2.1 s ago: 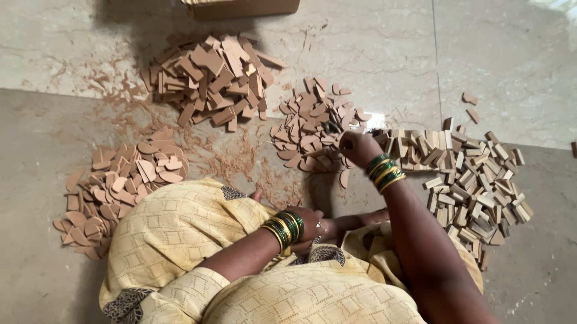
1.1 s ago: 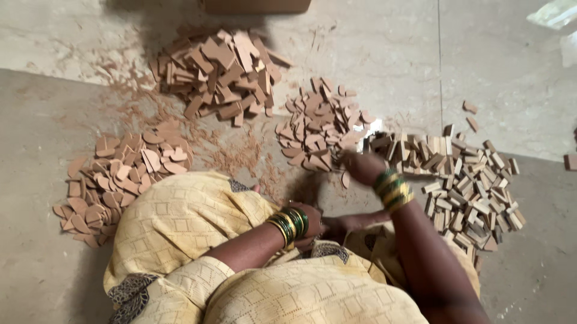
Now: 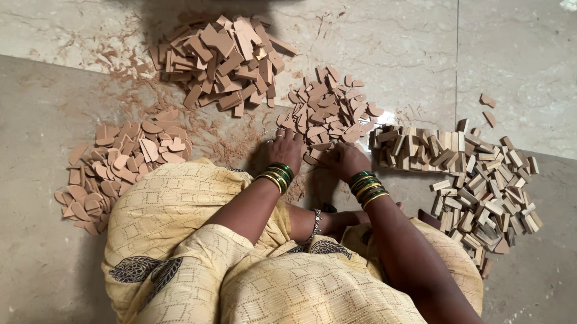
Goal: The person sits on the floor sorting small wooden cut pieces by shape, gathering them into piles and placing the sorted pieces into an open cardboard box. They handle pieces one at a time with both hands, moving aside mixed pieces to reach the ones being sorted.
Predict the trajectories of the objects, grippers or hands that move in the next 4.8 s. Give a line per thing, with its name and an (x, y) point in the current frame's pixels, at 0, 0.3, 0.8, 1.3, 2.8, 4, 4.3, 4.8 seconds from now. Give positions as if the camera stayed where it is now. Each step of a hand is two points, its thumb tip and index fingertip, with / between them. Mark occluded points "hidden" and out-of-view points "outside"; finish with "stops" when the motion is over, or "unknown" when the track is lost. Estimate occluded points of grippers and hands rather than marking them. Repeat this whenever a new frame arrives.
left hand: (294, 150)/(296, 141) (287, 146)/(289, 138) (287, 130)/(282, 129) (285, 148)/(286, 145) (291, 127)/(288, 126) (297, 116)/(293, 121) (296, 119)/(295, 114) (285, 137)/(286, 135)
right hand: (325, 159)/(336, 153) (313, 150)/(312, 136) (328, 139)/(335, 134) (311, 152)/(320, 150) (315, 146)/(319, 137) (336, 122)/(339, 119) (306, 139)/(311, 131) (337, 124)/(338, 123)

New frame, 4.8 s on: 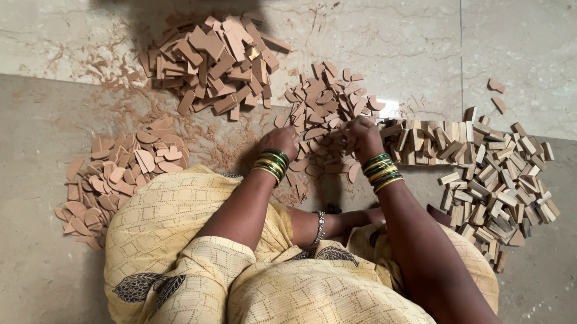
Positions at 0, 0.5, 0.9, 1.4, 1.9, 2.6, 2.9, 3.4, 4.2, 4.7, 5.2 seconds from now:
left hand: (290, 142)/(292, 139) (300, 140)/(293, 140) (296, 127)/(296, 117) (307, 142)/(302, 138) (306, 140)/(304, 129) (317, 132)/(325, 127) (313, 132)/(309, 111) (322, 128)/(314, 126) (309, 100)/(306, 105) (307, 109)/(306, 102) (313, 136)/(306, 116)
right hand: (346, 126)/(347, 125) (313, 146)/(320, 145) (326, 139)/(326, 133) (327, 140)/(331, 133) (323, 145)/(324, 139) (369, 128)/(366, 118) (353, 129)/(360, 131) (349, 130)/(358, 136) (363, 123)/(368, 126) (326, 148)/(327, 139) (318, 151)/(322, 143)

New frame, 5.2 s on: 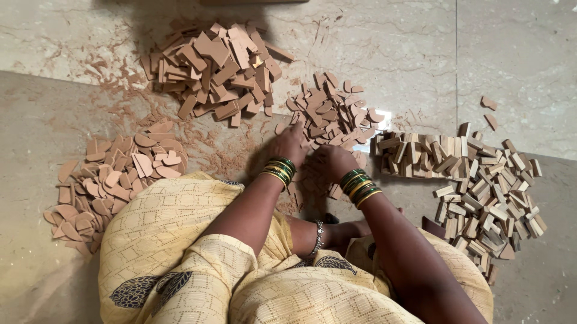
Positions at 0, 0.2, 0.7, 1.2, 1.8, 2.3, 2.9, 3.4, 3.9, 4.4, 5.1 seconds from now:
bunch of curved brown wooden pieces: hidden hidden hidden (306, 127) (292, 125) hidden hidden (302, 133) (304, 142) (306, 146) (307, 153)
left hand: (308, 146)/(301, 126) (303, 150)/(300, 132) (312, 149)/(313, 141) (313, 121)/(306, 120) (300, 120)/(297, 113) (298, 146)/(300, 135) (303, 146)/(307, 132) (315, 133)/(308, 135) (312, 131)/(310, 131) (315, 141)/(315, 135) (314, 147)/(316, 141)
right hand: (313, 161)/(316, 153) (329, 142)/(330, 143) (353, 139)/(353, 140) (338, 151)/(343, 154) (324, 142)/(335, 141) (341, 156)/(350, 152) (340, 159)/(346, 159) (332, 162)/(333, 151) (328, 165)/(329, 151) (373, 138)/(374, 138) (339, 168)/(355, 169)

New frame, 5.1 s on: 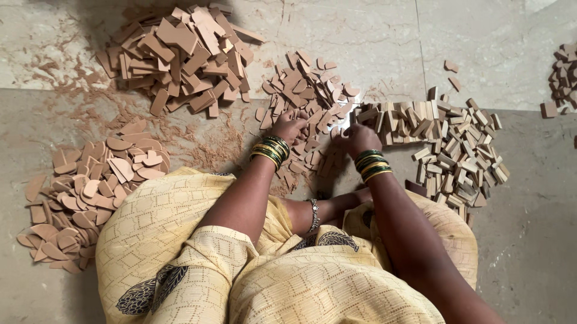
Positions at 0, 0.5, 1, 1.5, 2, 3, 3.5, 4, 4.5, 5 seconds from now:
bunch of curved brown wooden pieces: (301, 129) (297, 127) (297, 128) (294, 130) (291, 132) stops
left hand: (307, 122)/(308, 116) (303, 122)/(304, 119) (302, 123)/(302, 120) (299, 126)/(299, 123) (296, 126)/(296, 123) (298, 122)/(299, 119) (291, 106)/(299, 122) (288, 107)/(296, 120) (287, 108)/(295, 119) (292, 112)/(297, 121)
right hand: (333, 139)/(348, 138) (323, 135)/(337, 134) (319, 136)/(330, 130) (343, 118)/(338, 128) (327, 130)/(326, 130) (315, 142)/(325, 142) (309, 155)/(318, 151) (315, 153)/(319, 143) (308, 151)/(320, 146) (315, 153)/(319, 148)

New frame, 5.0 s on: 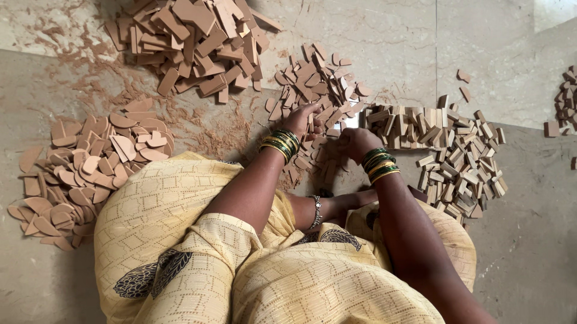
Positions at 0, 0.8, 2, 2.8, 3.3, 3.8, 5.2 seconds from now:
bunch of curved brown wooden pieces: (313, 123) (316, 128) hidden (322, 132) (324, 140) (333, 133) (79, 169)
left hand: (318, 100)/(321, 110) (325, 110)/(328, 115) (312, 134)/(308, 130) (330, 132)/(326, 130) (339, 119)/(340, 126) (349, 125)/(348, 111) (65, 177)/(22, 170)
right hand: (336, 146)/(340, 141) (344, 156)/(353, 155) (328, 147)/(334, 143) (345, 133)/(347, 133) (356, 104)/(349, 111) (372, 99)/(344, 97) (372, 163)/(354, 164)

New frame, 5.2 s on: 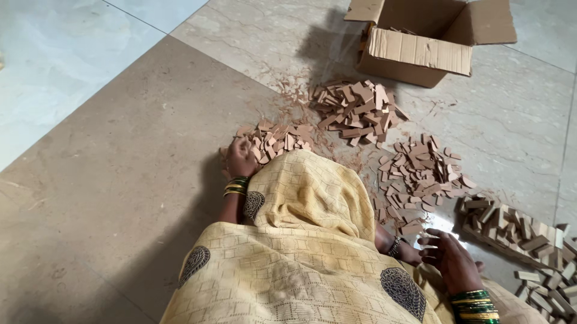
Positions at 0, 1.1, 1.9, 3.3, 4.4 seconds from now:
bunch of curved brown wooden pieces: (249, 149) (231, 162) stops
left hand: (255, 141)/(242, 129) (405, 269)/(393, 267) (391, 187)/(379, 195) (408, 178)/(409, 173) (416, 176)/(420, 187)
right hand: (444, 234)/(427, 232) (415, 242)/(412, 226) (399, 206)/(401, 202) (441, 188)/(438, 188) (409, 192)/(413, 188)

